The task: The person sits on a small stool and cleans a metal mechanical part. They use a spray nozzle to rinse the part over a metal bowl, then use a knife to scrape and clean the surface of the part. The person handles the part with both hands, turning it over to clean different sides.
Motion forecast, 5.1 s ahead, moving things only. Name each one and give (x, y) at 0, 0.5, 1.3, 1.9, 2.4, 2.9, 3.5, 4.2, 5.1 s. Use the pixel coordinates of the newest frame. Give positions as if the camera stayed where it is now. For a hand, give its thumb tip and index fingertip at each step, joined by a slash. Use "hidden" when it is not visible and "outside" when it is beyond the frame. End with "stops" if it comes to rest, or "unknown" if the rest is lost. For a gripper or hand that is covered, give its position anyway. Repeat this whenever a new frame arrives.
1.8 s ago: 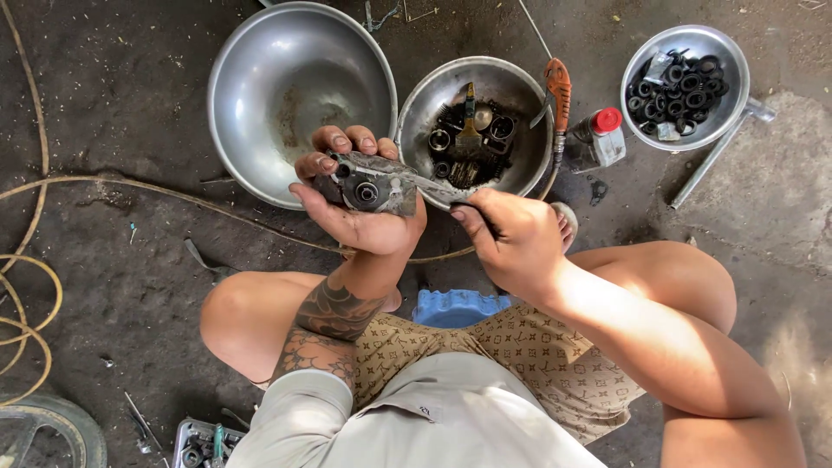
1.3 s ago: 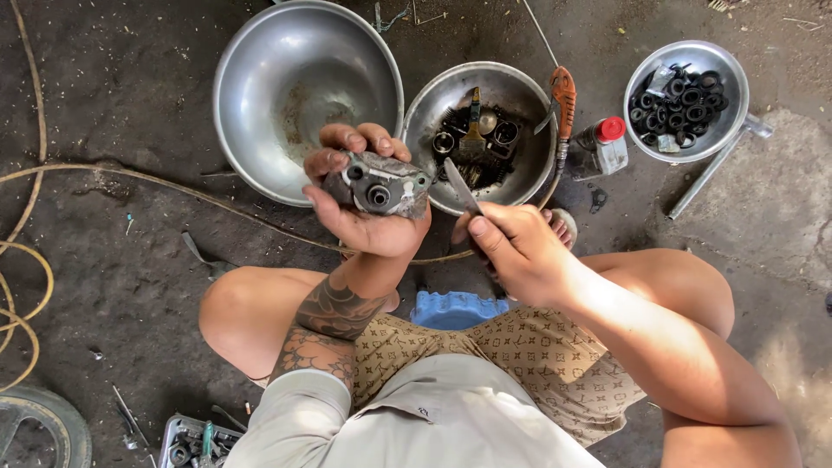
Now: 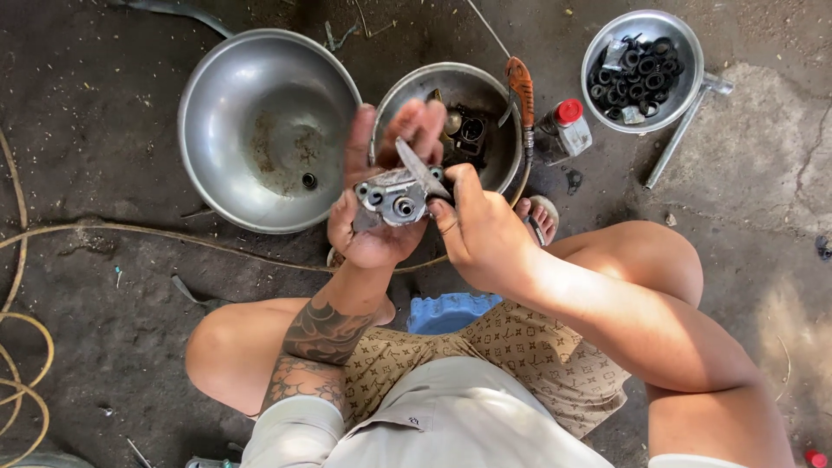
grey metal mechanical part: (393, 199) (383, 195) (382, 208) (368, 218) (364, 216) (403, 224) (422, 193) (407, 211) (421, 213)
small steel knife: (430, 182) (413, 184) (423, 192) (411, 209) (407, 192) (421, 185) (437, 171) (443, 195) (446, 207)
left hand: (352, 196)/(367, 113) (345, 196)/(377, 132) (332, 219)/(387, 130) (315, 210)/(377, 197) (305, 225)/(344, 165) (375, 246)/(392, 130) (345, 197)/(410, 143) (358, 215)/(439, 176) (382, 201)/(435, 209)
right hand: (437, 203)/(445, 182) (432, 198)/(443, 171) (443, 213)/(458, 215) (429, 226)/(442, 226) (431, 217)/(441, 217) (449, 207)/(465, 210) (461, 198)/(476, 201) (463, 213)/(484, 210) (472, 223)/(485, 212)

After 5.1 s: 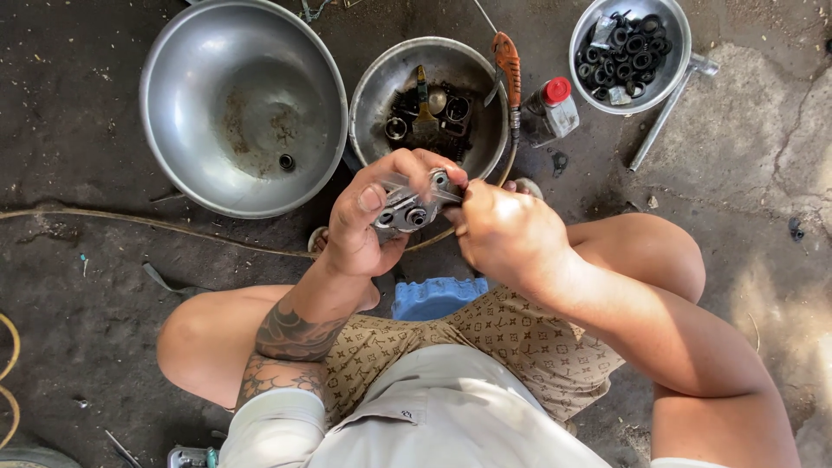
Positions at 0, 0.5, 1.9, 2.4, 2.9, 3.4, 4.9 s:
grey metal mechanical part: (412, 205) (405, 213) (419, 203) (416, 206) (434, 165) (481, 221) (426, 283)
small steel knife: (435, 196) (434, 186) (442, 201) (442, 180) (602, 87) hidden (437, 291)
left hand: (369, 194)/(426, 201) (334, 216)/(432, 172) (383, 169)/(438, 200) (336, 188)/(430, 140) (428, 186)/(420, 134) (454, 231)/(478, 187) (442, 302)/(432, 262)
right hand: (463, 213)/(476, 201) (460, 205)/(477, 192) (458, 212)/(476, 195) (459, 201)/(476, 187) (632, 141)/(617, 121) (632, 224)/(630, 225) (459, 295)/(446, 262)

